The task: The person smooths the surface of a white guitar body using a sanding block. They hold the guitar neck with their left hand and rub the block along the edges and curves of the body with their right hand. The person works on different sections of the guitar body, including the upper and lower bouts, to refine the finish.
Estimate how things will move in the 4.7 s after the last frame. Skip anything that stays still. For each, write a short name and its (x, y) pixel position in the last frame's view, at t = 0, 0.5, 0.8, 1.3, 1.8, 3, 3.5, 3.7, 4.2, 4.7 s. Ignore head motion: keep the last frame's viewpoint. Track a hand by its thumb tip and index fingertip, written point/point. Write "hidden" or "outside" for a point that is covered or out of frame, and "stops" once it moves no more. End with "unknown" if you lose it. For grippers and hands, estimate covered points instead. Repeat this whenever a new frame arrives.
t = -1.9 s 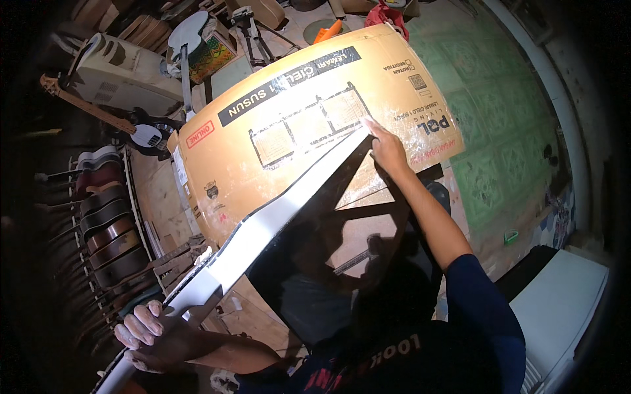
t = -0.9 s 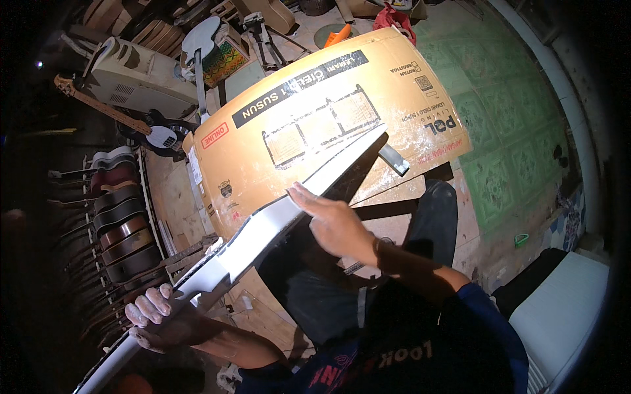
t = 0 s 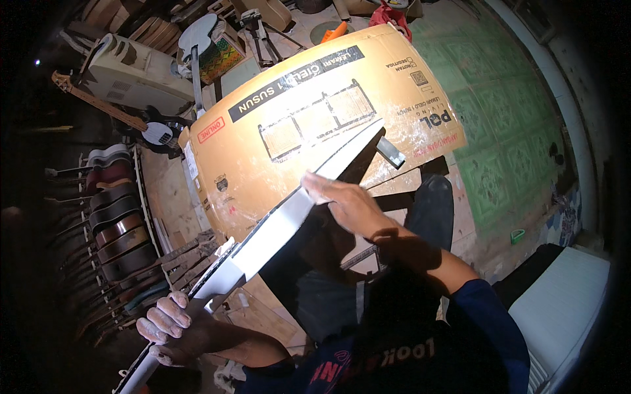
white guitar: (260, 246) (260, 248) (260, 252) (260, 250) (260, 247) (255, 233) (258, 242) (259, 251) (266, 270) (270, 272)
thin whitish sanding pad: (315, 190) (314, 201) (317, 198) (316, 196) (368, 142) (364, 137) (338, 165) (315, 218) (320, 206) (324, 214)
left hand: (154, 354)/(158, 334) (156, 360)/(164, 340) (159, 364)/(167, 344) (161, 362)/(166, 344) (158, 357)/(160, 341) (135, 332)/(147, 322) (152, 346)/(156, 329) (161, 354)/(164, 337) (197, 357)/(193, 346) unknown
right hand: (333, 199)/(305, 177) (331, 215)/(304, 189) (335, 208)/(309, 184) (337, 205)/(312, 186) (374, 161)/(362, 138) (372, 156)/(361, 136) (350, 183)/(332, 161) (324, 227)/(293, 197) (338, 223)/(306, 191) (344, 232)/(312, 204)

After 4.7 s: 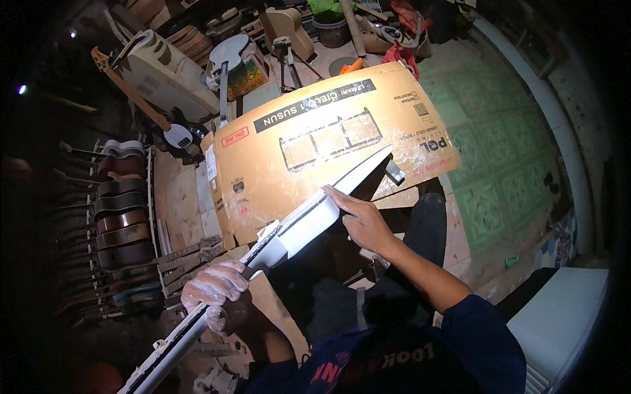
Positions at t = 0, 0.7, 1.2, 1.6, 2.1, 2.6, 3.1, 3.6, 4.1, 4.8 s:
white guitar: (292, 228) (297, 231) (296, 233) (298, 232) (300, 231) (300, 231) (305, 229) (309, 221) stops
thin whitish sanding pad: (335, 199) (336, 202) (336, 201) (328, 219) (325, 206) (322, 204) (330, 194) (301, 221) (303, 248) (302, 235)
right hand: (351, 217)/(327, 189) (354, 227)/(329, 196) (348, 227)/(327, 196) (345, 240)/(318, 216) (344, 225)/(317, 200) (343, 219)/(317, 192) (350, 213)/(324, 186) (324, 244)/(297, 218) (323, 260)/(291, 232) (324, 260)/(293, 227)

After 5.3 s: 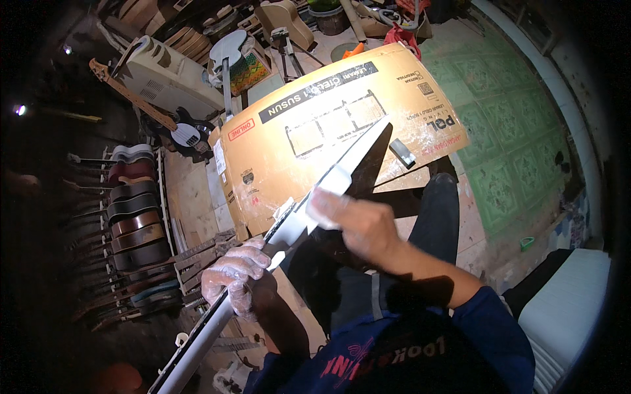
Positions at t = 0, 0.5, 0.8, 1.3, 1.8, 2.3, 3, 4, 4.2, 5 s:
white guitar: (312, 205) (310, 198) (303, 197) (308, 195) (306, 194) (305, 197) (315, 196) (314, 195) (320, 195) (312, 196)
thin whitish sanding pad: (322, 208) (319, 217) (311, 218) (308, 219) (301, 195) (313, 219) (298, 213) (317, 229) (309, 219) (322, 192)
left hand: (236, 285)/(233, 281) (224, 277)/(225, 271) (208, 271)/(218, 262) (215, 267)/(221, 260) (211, 261)/(218, 254) (210, 266)/(221, 257) (229, 277)/(230, 267) (228, 283)/(227, 270) (226, 280)/(241, 269) (216, 265)/(230, 256)
right hand: (345, 208)/(317, 191) (340, 221)/(313, 202) (330, 222)/(304, 201) (324, 237)/(299, 210) (322, 209)/(299, 180) (332, 230)/(308, 203) (322, 239)/(293, 198) (329, 251)/(313, 205) (325, 231)/(301, 194) (340, 207)/(316, 181)

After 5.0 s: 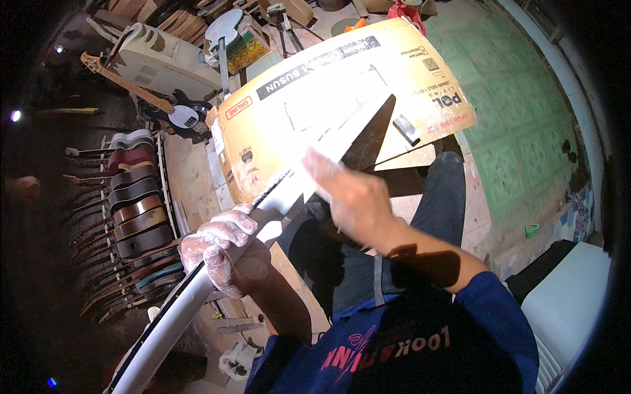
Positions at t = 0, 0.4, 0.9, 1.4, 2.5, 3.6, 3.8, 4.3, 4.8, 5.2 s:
white guitar: (303, 177) (299, 176) (303, 176) (305, 170) (296, 181) (286, 190) (285, 191) (267, 196) (280, 207) (298, 205)
thin whitish sanding pad: (317, 172) (311, 192) (319, 191) (309, 167) (349, 168) (382, 136) (356, 174) (405, 114) (383, 130) (376, 147)
left hand: (202, 258)/(216, 248) (202, 259)/(210, 249) (214, 255)/(215, 246) (219, 252)/(217, 247) (212, 239)/(211, 232) (178, 280)/(186, 271) (176, 282)/(185, 273) (155, 275)/(169, 270) (176, 296)/(184, 285) (211, 318)/(212, 302)
right hand: (337, 187)/(309, 161) (341, 194)/(306, 168) (345, 207)/(310, 176) (340, 190)/(304, 156) (368, 174)/(335, 121) (381, 136)/(377, 102) (356, 173)/(340, 135) (416, 124)/(408, 107) (387, 151)/(381, 129) (382, 161)/(375, 137)

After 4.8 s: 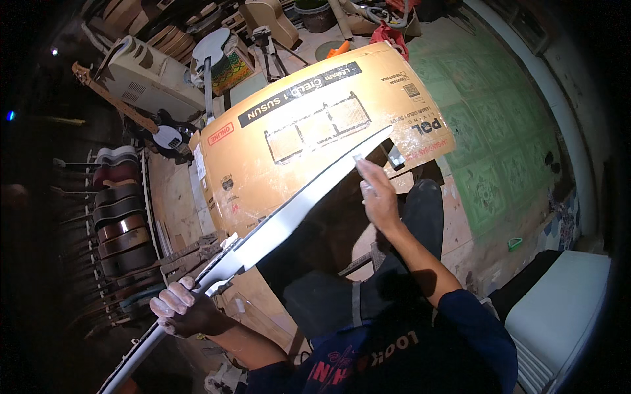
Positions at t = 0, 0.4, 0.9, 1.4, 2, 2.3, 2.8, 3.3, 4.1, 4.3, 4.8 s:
white guitar: (258, 243) (274, 244) (281, 241) (283, 239) (280, 239) (280, 240) (278, 238) (276, 237) (274, 235) (275, 232) (268, 234)
thin whitish sanding pad: (361, 164) (354, 181) (348, 192) (350, 192) (345, 200) (343, 200) (343, 194) (347, 195) (360, 175) (388, 150) (378, 162)
left hand: (163, 325)/(169, 315) (196, 347)/(196, 332) (207, 351)/(205, 338) (212, 352)/(209, 338) (212, 353)/(207, 336) (212, 353)/(208, 336) (211, 352)/(207, 336) (207, 352)/(204, 336) (196, 346)/(195, 333) (191, 342)/(191, 327) (178, 337)/(180, 324)
right hand: (364, 184)/(358, 162) (359, 194)/(352, 172) (357, 202)/(343, 181) (356, 199)/(343, 180) (351, 207)/(336, 190) (352, 206)/(338, 188) (354, 204)/(338, 186) (361, 201)/(346, 181) (368, 183)/(355, 166) (394, 160)/(385, 141) (388, 167)/(379, 150)

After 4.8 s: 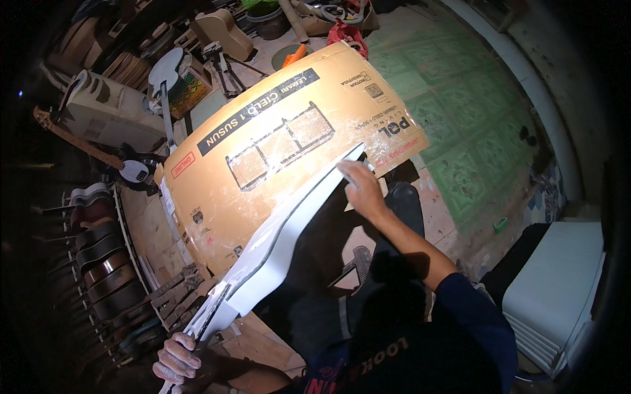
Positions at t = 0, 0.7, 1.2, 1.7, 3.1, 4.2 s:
thin whitish sanding pad: (347, 174) (381, 162) (356, 160) (360, 158) (326, 190) (295, 224)
left hand: (180, 392)/(178, 378) (161, 382)/(166, 370) (160, 374)/(162, 364) (156, 374)/(159, 361) (163, 378)/(166, 363) (167, 378)/(167, 364)
right hand: (358, 179)/(346, 162) (376, 170)/(382, 153) (365, 168)/(355, 151) (368, 166)/(360, 148) (335, 199)/(319, 180) (315, 234)/(291, 216)

